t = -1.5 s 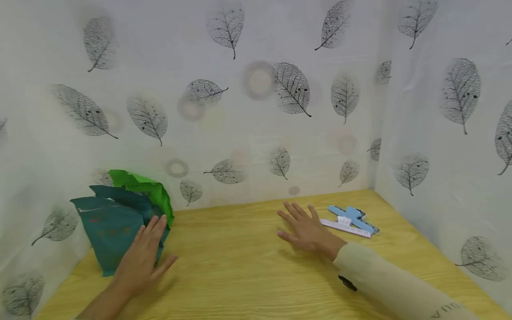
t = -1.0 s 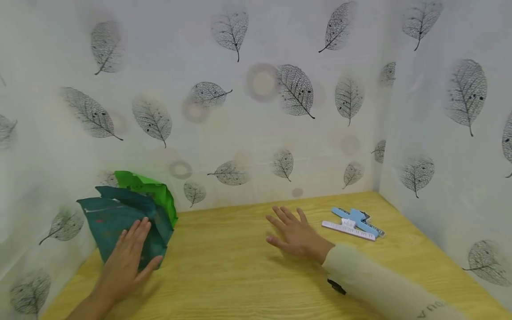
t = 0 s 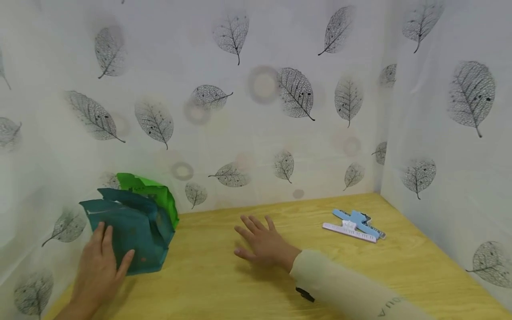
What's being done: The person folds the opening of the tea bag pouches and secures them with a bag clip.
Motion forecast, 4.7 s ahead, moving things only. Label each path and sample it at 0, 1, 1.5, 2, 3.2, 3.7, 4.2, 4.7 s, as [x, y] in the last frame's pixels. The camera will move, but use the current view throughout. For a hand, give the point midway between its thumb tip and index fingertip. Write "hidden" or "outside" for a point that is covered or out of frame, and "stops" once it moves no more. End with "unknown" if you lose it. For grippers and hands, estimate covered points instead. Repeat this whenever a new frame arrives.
teal tea pouch: [125, 237] [131, 237] [142, 237] [153, 234] [195, 233] [212, 231] [217, 230] [232, 229]
left hand: [119, 238] [107, 248] [121, 247] [139, 249] [178, 256] [197, 249] [203, 240] [217, 238]
right hand: [235, 239] [221, 244] [222, 246] [224, 248] [227, 256] [243, 259] [249, 254] [259, 251]

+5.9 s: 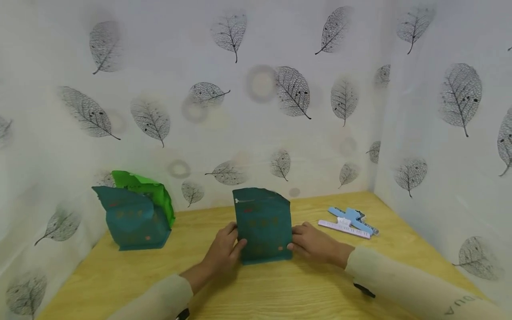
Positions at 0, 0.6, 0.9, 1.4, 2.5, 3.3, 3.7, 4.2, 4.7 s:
left hand: [246, 235] [249, 234] [249, 234] [242, 218] [264, 187] [269, 198] [263, 199] [269, 199] [269, 199]
right hand: [285, 247] [288, 246] [288, 246] [298, 231] [280, 191] [276, 203] [277, 208] stops

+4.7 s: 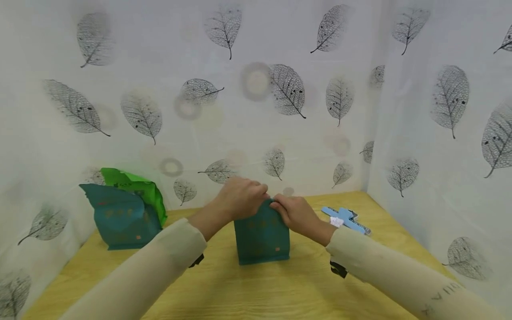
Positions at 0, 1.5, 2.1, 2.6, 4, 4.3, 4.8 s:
right hand: [273, 209] [277, 213] [279, 212] [272, 212] [280, 217] stops

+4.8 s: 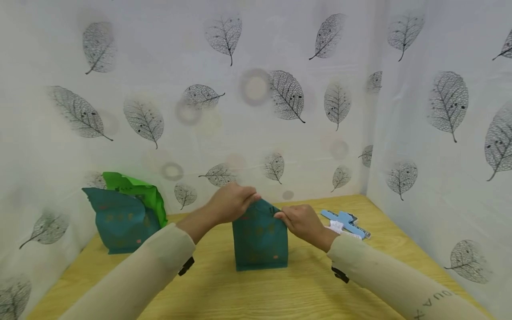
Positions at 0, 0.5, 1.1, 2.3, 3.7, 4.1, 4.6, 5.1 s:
right hand: [283, 222] [284, 221] [284, 221] [292, 214] [336, 231] [335, 232] [331, 230] [330, 231]

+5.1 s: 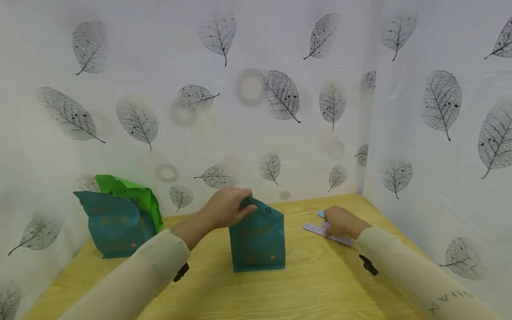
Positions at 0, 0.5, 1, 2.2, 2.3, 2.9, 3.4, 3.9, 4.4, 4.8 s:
light purple bag clip: [327, 233] [324, 230] [317, 229] [302, 206] [301, 203] [283, 201] [275, 205] [269, 206] stops
right hand: [327, 231] [323, 231] [316, 228] [303, 202] [302, 198] [289, 198] [283, 203] [278, 203] [273, 203] [271, 206]

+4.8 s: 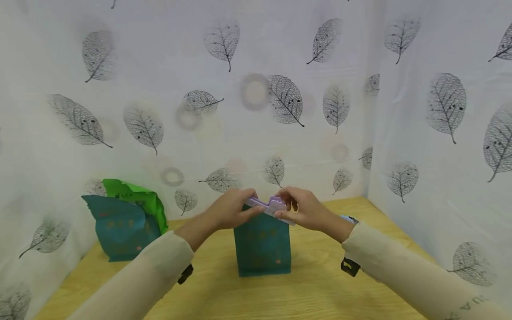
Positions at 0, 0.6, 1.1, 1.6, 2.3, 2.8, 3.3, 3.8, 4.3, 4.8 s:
left hand: [261, 210] [263, 209] [262, 208] [249, 204] [250, 243] [247, 251] [248, 249] [247, 248] [246, 248] [243, 245]
right hand: [275, 209] [279, 220] [279, 224] [280, 222] [271, 246] stops

